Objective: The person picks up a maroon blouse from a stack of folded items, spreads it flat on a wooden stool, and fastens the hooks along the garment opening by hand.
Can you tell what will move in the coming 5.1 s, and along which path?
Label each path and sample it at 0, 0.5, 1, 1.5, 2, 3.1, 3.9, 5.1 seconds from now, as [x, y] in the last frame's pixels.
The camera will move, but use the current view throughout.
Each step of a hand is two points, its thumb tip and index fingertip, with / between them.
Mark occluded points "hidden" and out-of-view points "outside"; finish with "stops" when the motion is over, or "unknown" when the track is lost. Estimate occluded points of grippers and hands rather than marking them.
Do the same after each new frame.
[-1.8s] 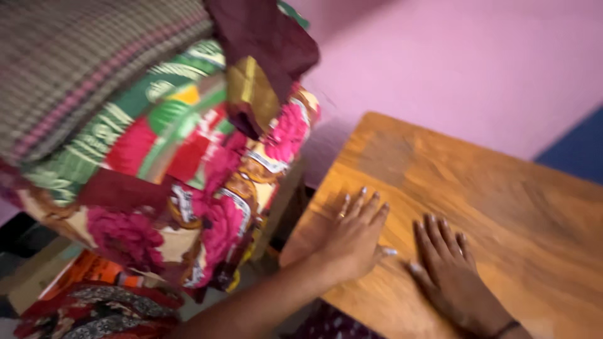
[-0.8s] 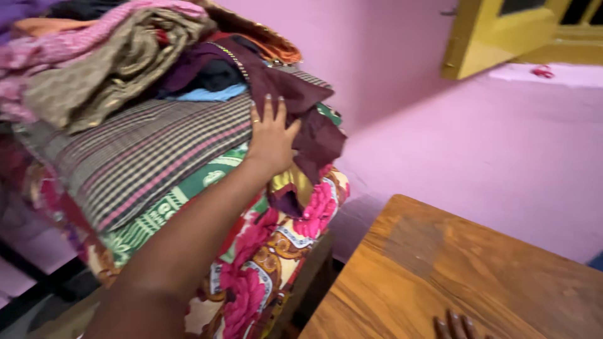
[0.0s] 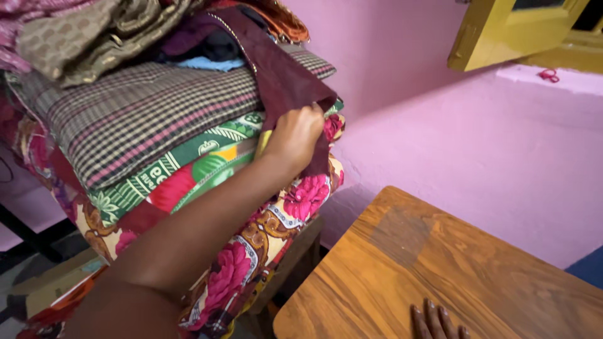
maroon blouse with gold-trimmed sleeves: [287, 89] [269, 89] [302, 99] [364, 175] [521, 314] [550, 326] outside outside
left hand: [307, 122]/[311, 115] [286, 139]/[277, 98] [328, 140]/[330, 136] [412, 274]/[418, 260] outside [477, 208]/[487, 186] [416, 295]/[417, 253] [445, 279]/[472, 268]
right hand: [399, 328]/[416, 301] [402, 319]/[414, 298] [407, 317]/[414, 300] [404, 311]/[412, 294] outside outside outside outside

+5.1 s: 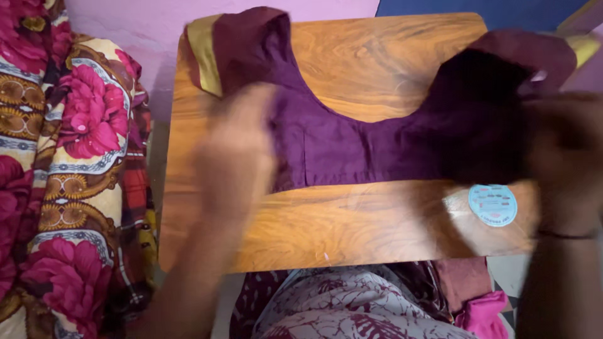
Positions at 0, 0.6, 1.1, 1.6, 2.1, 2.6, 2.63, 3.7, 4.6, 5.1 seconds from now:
maroon blouse with gold-trimmed sleeves: [367, 146] [371, 152] [372, 152] [368, 143] [347, 142] [345, 144] [345, 144] [338, 161] [342, 158] [335, 155]
left hand: [251, 129]/[263, 95] [333, 191]/[331, 161] [345, 205]/[343, 165] [377, 154]/[373, 148] [409, 153]/[412, 156] [407, 147]/[409, 137] [406, 149]/[407, 134] [425, 128]/[423, 136] [374, 92]/[353, 119] [351, 134]/[342, 119]
right hand: [506, 125]/[494, 109] [476, 171]/[461, 159] [521, 153]/[523, 145] [433, 170]/[425, 160] [422, 188]/[419, 170] [456, 175]/[457, 164] [451, 176]/[454, 163] [451, 163]/[466, 155] [435, 199]/[413, 173] [396, 235]/[378, 204]

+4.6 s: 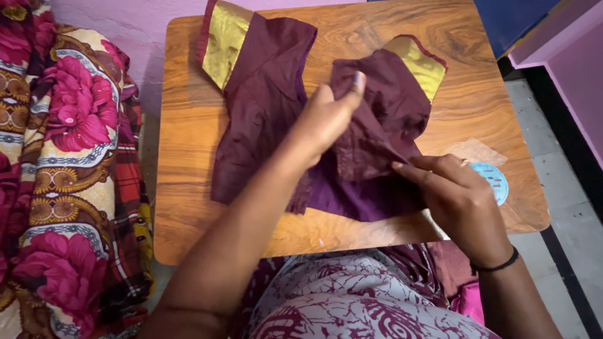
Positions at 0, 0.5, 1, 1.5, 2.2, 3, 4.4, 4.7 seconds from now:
maroon blouse with gold-trimmed sleeves: [330, 146] [323, 143] [315, 133] [329, 145] [329, 142] [339, 126] [337, 110] [334, 108]
left hand: [363, 77]/[342, 106] [339, 121]/[331, 106] [288, 139]/[300, 118] [304, 156]/[301, 125] [311, 153]/[303, 124] [313, 104]/[313, 76] [322, 95]/[319, 74] [315, 103]/[319, 76]
right hand: [423, 187]/[401, 161] [384, 224]/[366, 193] [346, 214]/[333, 161] [382, 180]/[363, 158] [383, 192]/[362, 187] [368, 115]/[350, 85] [343, 93]/[345, 88] [346, 91]/[345, 84]

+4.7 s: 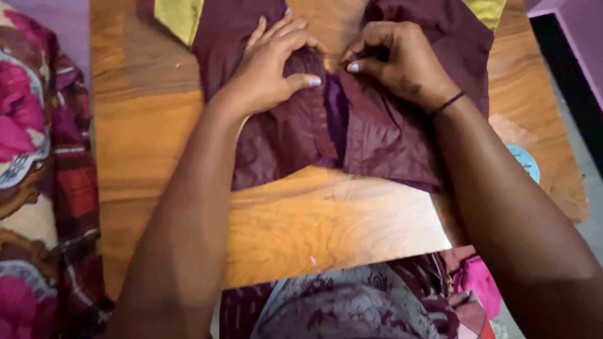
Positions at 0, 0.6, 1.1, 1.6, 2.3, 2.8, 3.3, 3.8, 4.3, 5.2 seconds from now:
left hand: [314, 85]/[316, 49] [311, 60]/[303, 41] [309, 58]/[310, 43] [310, 60]/[315, 49] [312, 63]/[316, 54] [313, 62]/[314, 54] [315, 61]/[315, 54] [319, 67]/[316, 55] stops
right hand: [352, 67]/[351, 58] [356, 57]/[358, 50] [345, 55]/[345, 51] [327, 69]/[327, 57] [330, 66]/[330, 54] [337, 60]/[337, 48] [343, 58]/[343, 44] [328, 76]/[336, 51] [335, 64]/[336, 56] [333, 68]/[343, 51]

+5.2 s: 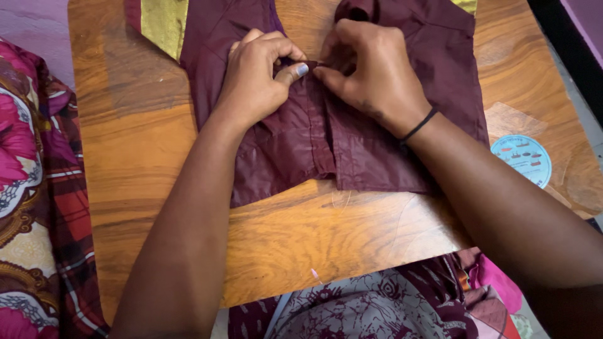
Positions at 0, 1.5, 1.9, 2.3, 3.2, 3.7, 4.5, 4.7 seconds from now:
left hand: [305, 72]/[300, 63] [304, 73]/[305, 64] [306, 73]/[306, 64] [308, 73]/[306, 63] [307, 69]/[304, 63] [306, 67]/[298, 64] [265, 50]/[259, 36] [290, 57]/[283, 29]
right hand: [320, 72]/[328, 54] [318, 72]/[325, 61] [325, 71]/[326, 62] [328, 73]/[332, 64] [323, 68]/[337, 58] [326, 65]/[344, 59] [374, 44]/[371, 37] [379, 32]/[370, 29]

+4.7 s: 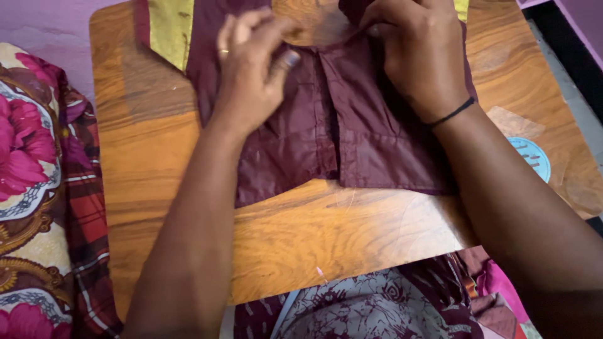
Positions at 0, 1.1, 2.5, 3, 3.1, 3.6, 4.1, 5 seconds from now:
maroon blouse with gold-trimmed sleeves: [328, 83] [333, 98] [331, 98] [327, 93] [328, 92] [323, 113] [323, 112] [325, 100]
left hand: [299, 57]/[292, 30] [345, 176]/[321, 104] [308, 90]/[314, 83] [306, 99]/[303, 57] [309, 99]/[304, 55] [309, 47]/[299, 51] [366, 1]/[349, 5] outside
right hand: [383, 32]/[374, 29] [368, 63]/[365, 40] [319, 107]/[324, 79] [328, 96]/[330, 76] [332, 79]/[335, 66] [351, 82]/[362, 83] [403, 37]/[425, 19] [412, 44]/outside

